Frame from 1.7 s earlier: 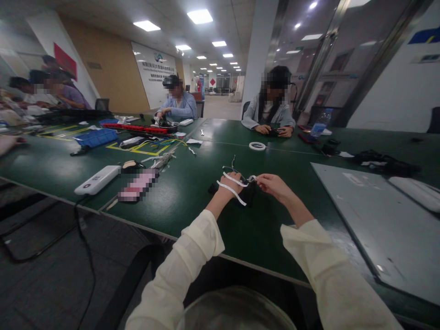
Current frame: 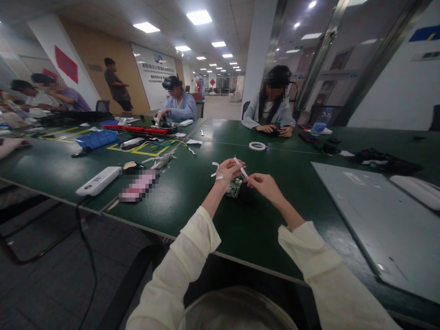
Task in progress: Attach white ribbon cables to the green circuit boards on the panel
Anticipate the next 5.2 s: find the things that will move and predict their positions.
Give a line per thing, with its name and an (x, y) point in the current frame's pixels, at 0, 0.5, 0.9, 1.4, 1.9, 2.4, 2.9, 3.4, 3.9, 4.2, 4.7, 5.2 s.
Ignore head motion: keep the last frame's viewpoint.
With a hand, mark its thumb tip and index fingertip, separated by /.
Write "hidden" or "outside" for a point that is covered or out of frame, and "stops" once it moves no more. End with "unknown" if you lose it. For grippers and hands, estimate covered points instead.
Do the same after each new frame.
grey metal panel: (384, 220) (384, 220) (384, 220) (384, 220) (384, 220) (384, 220) (384, 220) (389, 220) (364, 218) (349, 216) (332, 208) (323, 211)
white ribbon strip: (219, 177) (222, 181) (221, 180) (229, 187) (234, 193) (234, 194) (232, 193) stops
white ribbon strip: (214, 174) (216, 174) (214, 175) (224, 174) (238, 182) (238, 182) (238, 185) (238, 185) (238, 184) (237, 183) (236, 180) (234, 179)
white ribbon strip: (241, 168) (243, 166) (243, 169) (245, 166) (237, 175) (241, 177) (241, 181) (241, 182) (241, 180) (240, 180) (240, 177) (237, 175)
left hand: (244, 165)/(241, 163) (247, 165)/(244, 163) (243, 163)/(241, 162) (242, 168)/(242, 162) (251, 179)/(253, 171) (253, 185)/(259, 174) (250, 192)/(249, 181) (252, 193)/(248, 180) (253, 193)/(247, 181) (253, 192)/(246, 179) (252, 185)/(246, 175) (247, 181)/(245, 176)
right hand: (246, 179)/(246, 184) (248, 174)/(246, 181) (249, 173)/(245, 175) (253, 170)/(251, 173) (245, 177)/(247, 184) (248, 175)/(249, 185) (303, 178)/(313, 175) (306, 186)/(315, 185) (293, 183)/(296, 179) (285, 184)/(283, 179) (273, 190)/(268, 189) (267, 201)/(263, 202)

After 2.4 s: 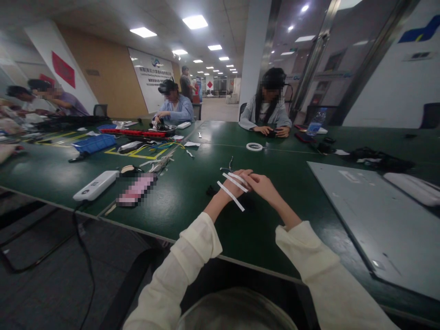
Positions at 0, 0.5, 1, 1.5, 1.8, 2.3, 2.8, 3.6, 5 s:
grey metal panel: (379, 218) (379, 218) (379, 216) (355, 215) (339, 213) (322, 206) (311, 208) (298, 205) (285, 203)
green circuit board in black bracket: (230, 193) (231, 192) (231, 192) (231, 191) (231, 192) (231, 190) (234, 188) (237, 193) (241, 196)
white ribbon strip: (231, 195) (230, 194) (230, 195) (230, 194) (230, 194) (229, 193) (228, 192) (223, 196) (206, 206)
white ribbon strip: (234, 182) (235, 186) (235, 185) (235, 185) (234, 184) (233, 181) (231, 180) (229, 184) (217, 197)
white ribbon strip: (238, 178) (237, 182) (238, 183) (238, 181) (237, 181) (237, 178) (234, 176) (235, 185) (223, 194)
left hand: (250, 185)/(255, 174) (247, 192)/(246, 182) (249, 193)/(245, 180) (250, 194)/(244, 182) (249, 193)/(243, 180) (249, 186)/(243, 176) (244, 181)/(242, 176) (247, 196)/(245, 178) (234, 224)/(240, 186)
right hand: (244, 176)/(245, 186) (298, 177)/(308, 174) (302, 185)/(311, 183) (289, 183)/(292, 178) (281, 184)/(279, 179) (270, 189)/(264, 189) (263, 201)/(260, 202) (326, 209)/(330, 200) (314, 206)/(315, 198)

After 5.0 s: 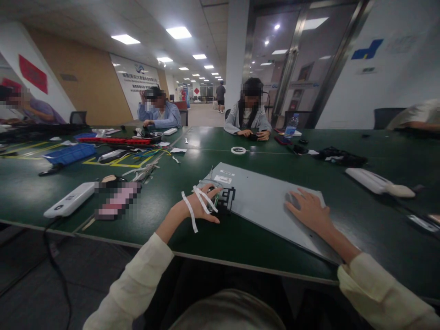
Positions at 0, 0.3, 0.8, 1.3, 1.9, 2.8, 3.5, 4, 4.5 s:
grey metal panel: (265, 202) (254, 201) (241, 205) (236, 201) (234, 197) stops
green circuit board in black bracket: (220, 198) (231, 195) (236, 200) (234, 198) (232, 193) (232, 195) (234, 193) (235, 194) (234, 190)
white ribbon strip: (191, 211) (206, 203) (216, 208) (213, 209) (196, 205) (194, 207) (194, 209) (194, 207) (193, 204)
white ribbon strip: (201, 201) (215, 192) (224, 199) (219, 198) (203, 191) (201, 194) (203, 199) (201, 195) (196, 189)
white ribbon strip: (207, 198) (221, 191) (228, 197) (224, 195) (208, 190) (207, 192) (207, 198) (206, 192) (201, 185)
left hand: (218, 225)/(223, 189) (231, 217)/(235, 182) (240, 221)/(239, 189) (238, 215)/(235, 183) (219, 204)/(218, 197) (219, 209)/(219, 199) (219, 218)/(222, 195) (219, 205)/(222, 190) (215, 189)/(215, 175)
right hand: (289, 202)/(291, 194) (281, 202)/(282, 193) (268, 202)/(268, 190) (264, 194)/(266, 186) (250, 185)/(246, 176) (237, 209)/(234, 186) (243, 207)/(238, 185) stops

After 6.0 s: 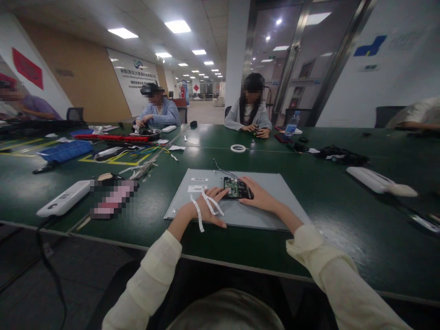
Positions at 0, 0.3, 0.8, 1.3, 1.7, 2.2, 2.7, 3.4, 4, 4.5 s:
white ribbon strip: (199, 213) (198, 210) (197, 210) (214, 197) (219, 195) (218, 194) (222, 186) (240, 174) (240, 177) (241, 188)
white ribbon strip: (208, 204) (208, 201) (207, 201) (220, 183) (222, 183) (217, 180) (200, 175) (208, 178) (211, 178) (220, 190)
white ribbon strip: (214, 203) (213, 201) (212, 201) (224, 180) (226, 178) (219, 175) (203, 169) (212, 172) (218, 173) (224, 183)
left hand: (225, 230)/(229, 190) (223, 226)/(228, 189) (222, 225)/(227, 189) (233, 185)/(236, 165) (229, 175)/(234, 164) (222, 174)/(224, 160) (207, 169)/(205, 159) (214, 170)/(216, 159) (229, 171)/(230, 175) (236, 188)/(237, 181)
right hand: (241, 202)/(239, 178) (240, 200)/(239, 177) (239, 200)/(240, 176) (252, 176)/(247, 170) (249, 178)/(246, 185) (230, 196)/(230, 202) (236, 193)/(236, 197) (254, 179)/(251, 184) (252, 178)/(252, 184) (251, 183)/(256, 190)

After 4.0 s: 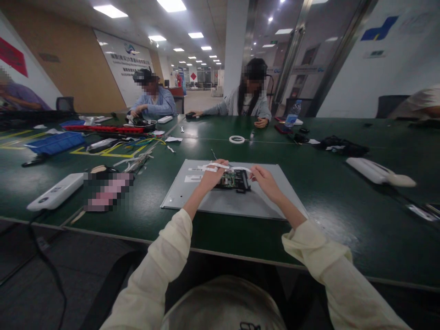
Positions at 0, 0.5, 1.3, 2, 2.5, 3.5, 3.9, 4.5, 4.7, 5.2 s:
white ribbon strip: (239, 169) (239, 180) (241, 188) (245, 187) (243, 187) stops
white ribbon strip: (208, 170) (217, 182) (229, 192) (229, 190) (229, 190) (223, 184) (222, 182) (204, 178) (203, 178) (207, 176)
white ribbon strip: (216, 165) (222, 175) (231, 186) (230, 185) (231, 185) (228, 176) (226, 175) (233, 169) stops
left hand: (227, 163)/(229, 166) (234, 180)/(235, 173) (235, 190)/(235, 183) (234, 188)/(231, 183) (236, 188)/(236, 181) (230, 178)/(227, 173) (225, 174)/(224, 163) (234, 165)/(238, 167) (232, 163)/(236, 165) (236, 167)/(240, 169)
right hand: (251, 169)/(251, 176) (250, 174)/(255, 181) (250, 183)/(254, 187) (259, 182)/(257, 179) (246, 175)/(242, 180) (243, 180)/(243, 185) (244, 180)/(243, 186) (244, 177)/(242, 181) (242, 178)/(241, 182) (240, 179)/(236, 171)

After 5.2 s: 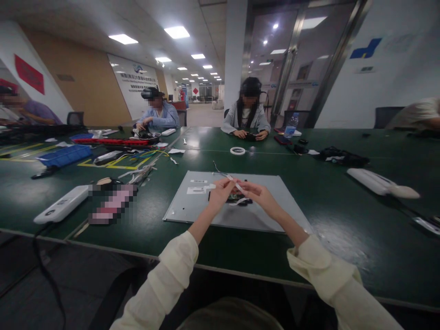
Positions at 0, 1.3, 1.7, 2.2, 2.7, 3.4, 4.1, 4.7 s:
white ribbon strip: (209, 187) (206, 185) (232, 176) (235, 182) stops
white ribbon strip: (234, 182) (254, 175) (247, 185) hidden hidden hidden hidden hidden
left hand: (238, 179)/(241, 180) (224, 174)/(224, 166) (237, 176)/(241, 167) (239, 184)/(244, 179) (242, 185)/(244, 184) (244, 185)/(245, 183) (241, 186)/(244, 183) (242, 183)/(244, 178)
right hand: (242, 191)/(237, 183) (257, 179)/(255, 182) (247, 180)/(245, 183) (250, 185)/(248, 189) (252, 185)/(251, 191) (249, 188)/(249, 186) (253, 188)/(257, 185) (251, 175)/(248, 184)

